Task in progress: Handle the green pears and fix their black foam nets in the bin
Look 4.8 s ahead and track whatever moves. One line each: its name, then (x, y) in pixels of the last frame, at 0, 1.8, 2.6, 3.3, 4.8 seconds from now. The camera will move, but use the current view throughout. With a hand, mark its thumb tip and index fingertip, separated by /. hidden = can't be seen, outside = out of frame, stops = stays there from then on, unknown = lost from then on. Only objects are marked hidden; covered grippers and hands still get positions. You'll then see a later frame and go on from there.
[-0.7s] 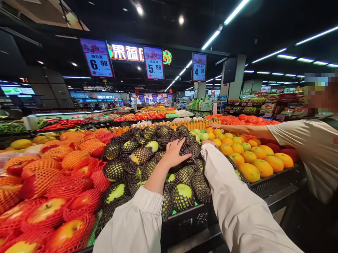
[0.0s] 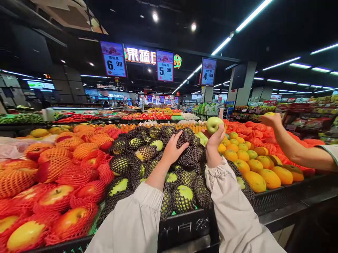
black foam net: (185, 141) (178, 136) (174, 140) (177, 142) (180, 148)
left hand: (187, 143)/(182, 132) (175, 134)/(173, 134) (161, 134)/(169, 130) (164, 134)/(170, 131) (170, 131)/(180, 130)

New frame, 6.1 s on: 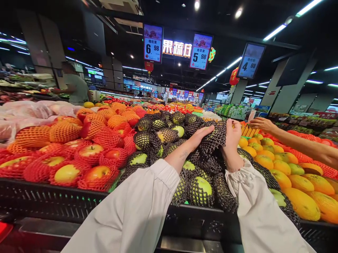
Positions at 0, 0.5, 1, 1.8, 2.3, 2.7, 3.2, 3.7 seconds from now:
green pear: (214, 134) (210, 137) (201, 123) (201, 123) (207, 128) (203, 121) (212, 130) (212, 126)
black foam net: (215, 137) (209, 139) (203, 125) (203, 124) (211, 129) (207, 125) (214, 130) (216, 129)
left hand: (215, 127)/(217, 131) (210, 127)/(213, 131) (199, 117)/(195, 117) (201, 118)/(195, 116) (215, 127)/(211, 122) (212, 123)/(202, 112) (217, 133)/(215, 122) (217, 134)/(215, 130)
right hand: (230, 118)/(228, 123) (216, 121)/(214, 124) (205, 131)/(208, 119) (205, 133)/(210, 121) (221, 125)/(220, 120) (214, 125)/(210, 115) (216, 123)/(214, 122) (220, 121)/(216, 121)

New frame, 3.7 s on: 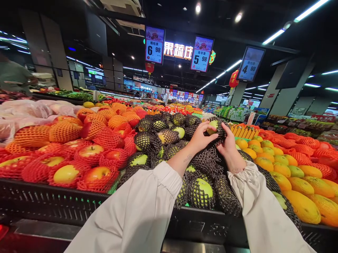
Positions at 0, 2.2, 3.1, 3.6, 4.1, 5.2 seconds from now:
green pear: (213, 128) hidden hidden hidden (252, 153) hidden
black foam net: (217, 131) hidden hidden hidden (252, 153) hidden
left hand: (218, 136)/(216, 132) (219, 167)/(222, 150) (220, 166)/(223, 150) (218, 165)/(221, 150) (218, 164)/(220, 150) (219, 139)/(219, 133)
right hand: (221, 123)/(217, 123) (227, 144)/(241, 142) unknown

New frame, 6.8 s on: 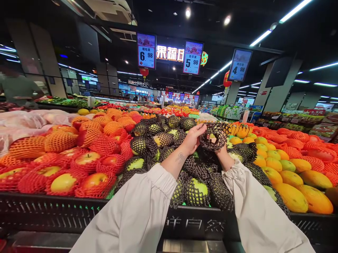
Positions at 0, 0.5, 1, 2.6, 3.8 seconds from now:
green pear: hidden (214, 134) (207, 125) (193, 128) (203, 128)
black foam net: (213, 137) (212, 134) (206, 125) (192, 129) (200, 129)
left hand: (209, 125)/(209, 128) (205, 123)/(206, 128) (198, 121)/(198, 123) (181, 119)/(195, 124) (200, 123)/(198, 127)

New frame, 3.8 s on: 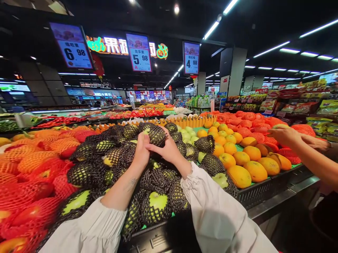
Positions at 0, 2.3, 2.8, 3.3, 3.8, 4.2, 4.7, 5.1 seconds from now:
green pear: (154, 135) (204, 138) (222, 122) hidden hidden hidden hidden hidden
black foam net: (154, 135) (203, 138) (222, 122) hidden hidden hidden hidden hidden
green pear: hidden hidden hidden hidden (158, 101) (140, 140) (141, 140) (147, 148)
black foam net: hidden hidden hidden hidden hidden (163, 148) (169, 133) (162, 133)
left hand: (146, 132)/(150, 134) (176, 141)/(178, 140) (203, 158)/(210, 157) (188, 143)/(192, 129) (167, 113)/(155, 92) (147, 144)/(136, 131) (150, 144)/(138, 134) (138, 143)/(152, 141)
right hand: (144, 148)/(157, 126) (200, 141)/(212, 133) (214, 125)/(232, 120) unknown

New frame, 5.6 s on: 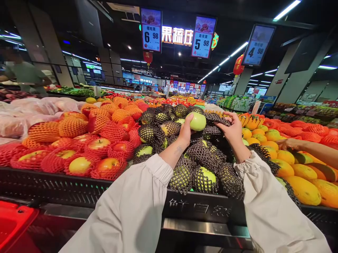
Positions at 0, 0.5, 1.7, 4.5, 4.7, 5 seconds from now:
green pear: (197, 122) (198, 123) (200, 122) (207, 129) stops
black foam net: (217, 119) (216, 121) hidden (208, 128) stops
left hand: (191, 114)/(196, 117) (197, 115)/(199, 121) (208, 121)/(197, 118) (208, 123)/(203, 125) (212, 128)/(206, 125) (210, 126)/(203, 123)
right hand: (213, 122)/(222, 115) (220, 118)/(221, 116) unknown

